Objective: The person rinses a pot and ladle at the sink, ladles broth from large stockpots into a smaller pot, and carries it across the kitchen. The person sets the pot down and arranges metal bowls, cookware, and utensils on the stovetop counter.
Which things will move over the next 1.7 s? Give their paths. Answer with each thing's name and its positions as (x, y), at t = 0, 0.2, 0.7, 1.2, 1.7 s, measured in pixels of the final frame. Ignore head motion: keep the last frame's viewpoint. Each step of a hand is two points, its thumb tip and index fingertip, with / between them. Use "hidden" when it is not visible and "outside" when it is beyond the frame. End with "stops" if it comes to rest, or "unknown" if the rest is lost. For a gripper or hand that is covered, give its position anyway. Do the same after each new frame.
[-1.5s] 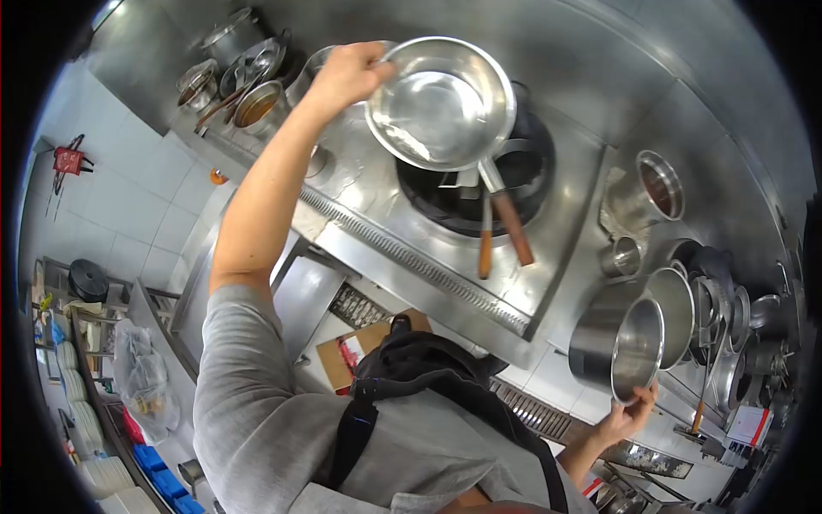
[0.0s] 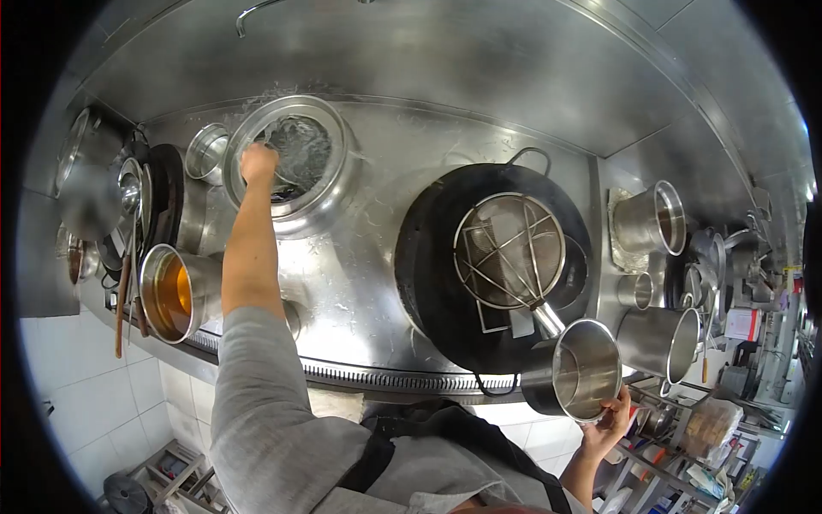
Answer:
deep steel pot: (574, 371) (556, 351) (475, 356) (393, 302) (267, 335)
small steel water pot: (294, 152) (286, 135) (404, 129) (399, 155) (399, 155)
left hand: (268, 150)/(264, 151) (249, 139)/(248, 140) (368, 123)/(364, 127) (308, 250)/(310, 237) (264, 363)/(262, 366)
right hand: (576, 414)/(602, 401) (561, 403)/(591, 381) (490, 410)/(525, 379) (425, 343)/(440, 310) (323, 316)/(321, 299)

